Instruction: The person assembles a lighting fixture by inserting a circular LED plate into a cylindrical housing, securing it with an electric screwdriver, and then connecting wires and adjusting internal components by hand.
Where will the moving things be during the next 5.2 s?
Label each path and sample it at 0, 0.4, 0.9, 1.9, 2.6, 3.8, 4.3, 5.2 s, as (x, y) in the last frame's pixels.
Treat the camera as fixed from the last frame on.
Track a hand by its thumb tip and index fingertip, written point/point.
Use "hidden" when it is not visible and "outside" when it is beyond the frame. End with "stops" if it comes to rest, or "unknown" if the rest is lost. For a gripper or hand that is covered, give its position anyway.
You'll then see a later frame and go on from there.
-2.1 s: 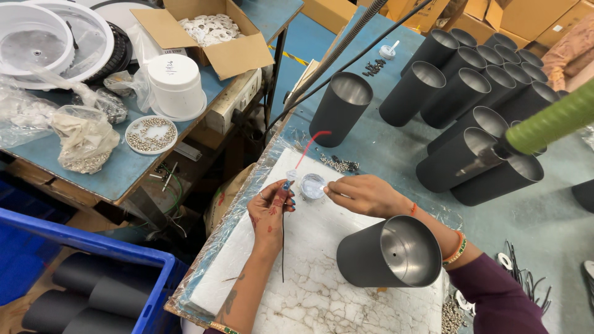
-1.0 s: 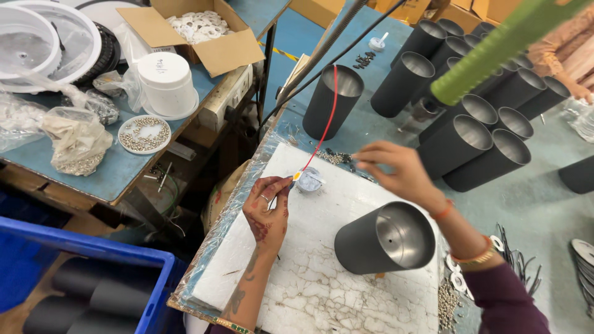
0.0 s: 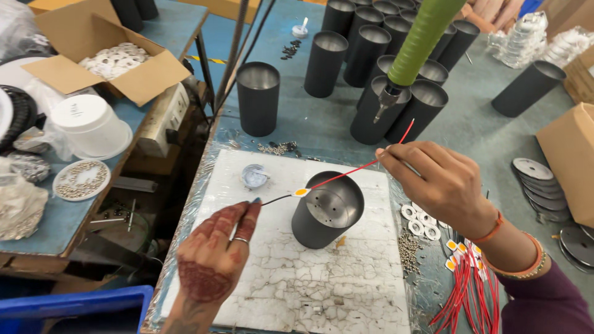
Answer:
black cylindrical housing: (327, 210) (327, 210) (327, 210) (327, 210) (327, 210) (319, 245) (329, 244) (335, 247)
LED chip with red and black wires: (301, 192) (336, 199) (350, 208) (355, 233) (342, 202) (325, 261) (339, 248) (344, 249)
left hand: (246, 222)/(253, 203) (259, 201)/(259, 191) (306, 212)/(308, 201) (315, 225)/(320, 218) (309, 209)/(309, 207) (295, 257)/(296, 252) (314, 252)/(317, 234) (315, 256)/(318, 247)
right hand: (394, 160)/(382, 154) (410, 170)/(412, 162) (361, 208)/(354, 200) (349, 220)/(347, 208) (343, 223)/(333, 205) (349, 246)/(340, 228) (349, 244)/(348, 235) (358, 266)/(345, 235)

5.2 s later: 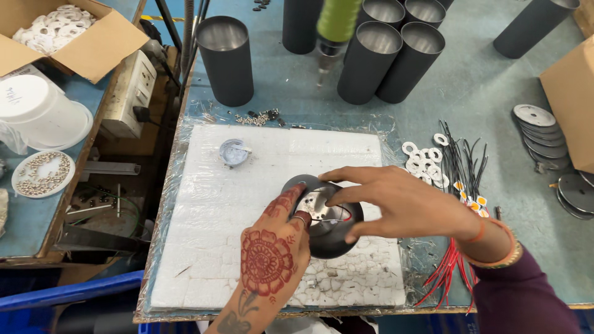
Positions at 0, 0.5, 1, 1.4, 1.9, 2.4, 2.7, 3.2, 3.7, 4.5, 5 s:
black cylindrical housing: (323, 217) (321, 216) (323, 215) (323, 214) (319, 214) (318, 215) (317, 213) (318, 213) (318, 217) (318, 215) (331, 206)
LED chip with red and black wires: (331, 219) (328, 218) (327, 220) (331, 221) (327, 215) (323, 210) (327, 207) (326, 205) (319, 213) (317, 208) hidden
left hand: (302, 228)/(305, 219) (300, 228)/(303, 217) (303, 223)/(303, 215) (303, 222)/(302, 216) (298, 223)/(296, 220) (294, 225)/(294, 211) (297, 220)/(297, 211) (299, 220)/(302, 213) (298, 223)/(298, 217) (300, 217)/(294, 206) (299, 182)/(305, 186)
right hand: (347, 236)/(332, 206) (335, 219)/(330, 219) (337, 230)/(332, 226) (337, 234)/(328, 227) (333, 230)/(332, 218) (330, 229)/(323, 204) (350, 211)/(349, 199) (331, 204)/(328, 200) (332, 214)/(332, 210) (327, 215)/(326, 204) (323, 208)/(315, 201)

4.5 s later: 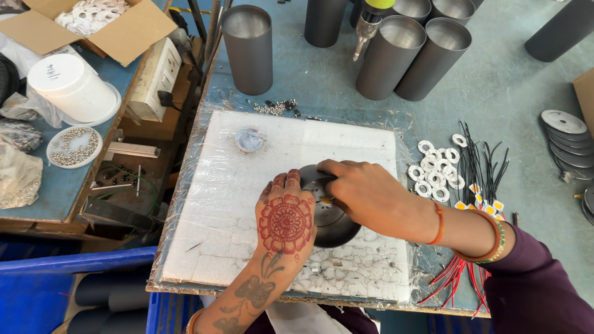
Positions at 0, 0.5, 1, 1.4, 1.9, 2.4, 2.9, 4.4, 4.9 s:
black cylindrical housing: (327, 207) (341, 200) (348, 186) (337, 195) (331, 201) (330, 202) (331, 202) (338, 247) (341, 246)
LED chip with red and black wires: (327, 200) hidden hidden hidden (323, 200) hidden hidden (337, 228) (344, 225)
left hand: (309, 208)/(304, 197) (310, 175)/(316, 179) (336, 218)/(316, 190) (350, 239)/(306, 175) (339, 230)/(304, 174) (344, 228)/(307, 176) (344, 228)/(305, 174) (336, 272)/(290, 212) (341, 280)/(287, 212)
right hand: (336, 207)/(336, 197) (333, 201)/(325, 193) (351, 174)/(344, 170) (344, 182)/(334, 176) (333, 204)/(320, 194) (337, 219)/(326, 205) (330, 224)/(322, 215) (344, 222)/(327, 205) (333, 223)/(322, 211)

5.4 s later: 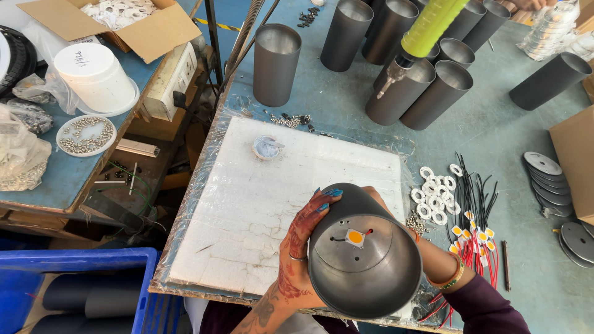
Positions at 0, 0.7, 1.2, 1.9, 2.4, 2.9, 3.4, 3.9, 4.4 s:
black cylindrical housing: (363, 252) (344, 223) (349, 219) (348, 207) (345, 207) (341, 211) stops
LED chip with red and black wires: (355, 238) (340, 214) hidden hidden hidden hidden (338, 203) hidden hidden
left hand: (366, 278)/(325, 211) (355, 247)/(326, 194) (355, 243)/(326, 193) (353, 238)/(322, 185) (353, 240)/(322, 185) (354, 241)/(322, 186) (349, 240)/(320, 187) stops
right hand: (340, 226)/(331, 216) (371, 168)/(364, 160) (364, 222)/(364, 222) (362, 209)/(363, 209) (359, 209)/(360, 210) (345, 221)/(347, 217) (363, 209)/(355, 205) (356, 220)/(350, 215) (351, 218)/(347, 213)

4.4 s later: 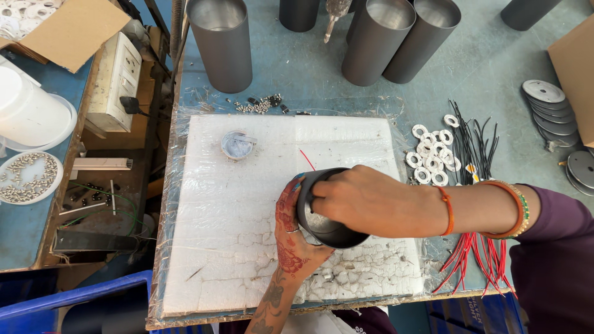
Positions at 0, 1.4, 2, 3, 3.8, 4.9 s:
right hand: (341, 213)/(335, 209) (343, 212)/(336, 207) (352, 200)/(339, 198) (344, 208)/(340, 204) (346, 209)/(342, 205) (339, 202)/(338, 200)

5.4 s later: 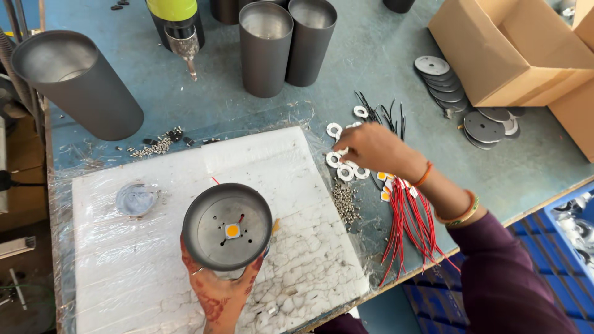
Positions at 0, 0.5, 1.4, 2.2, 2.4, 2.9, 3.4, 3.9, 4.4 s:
white plastic LED holder ring: (342, 152) (340, 162) (275, 266) (225, 237) (225, 240) (226, 238) (214, 236) (236, 234) (223, 234)
left hand: (259, 256)/(193, 229) (246, 279)/(199, 261) (276, 275)/(268, 274) (193, 258)/(188, 244) (194, 260)/(190, 247) (196, 264)/(191, 248) (213, 294)/(199, 275) (243, 278)/(240, 272) (263, 265)/(179, 217)
right hand: (340, 160)/(334, 150) (340, 171)/(336, 159) (296, 268)/(272, 251) (249, 239)/(232, 228) (252, 233)/(246, 229) (255, 231)/(249, 230) (266, 249)/(242, 223) (286, 239)/(249, 233) (269, 224)/(237, 226)

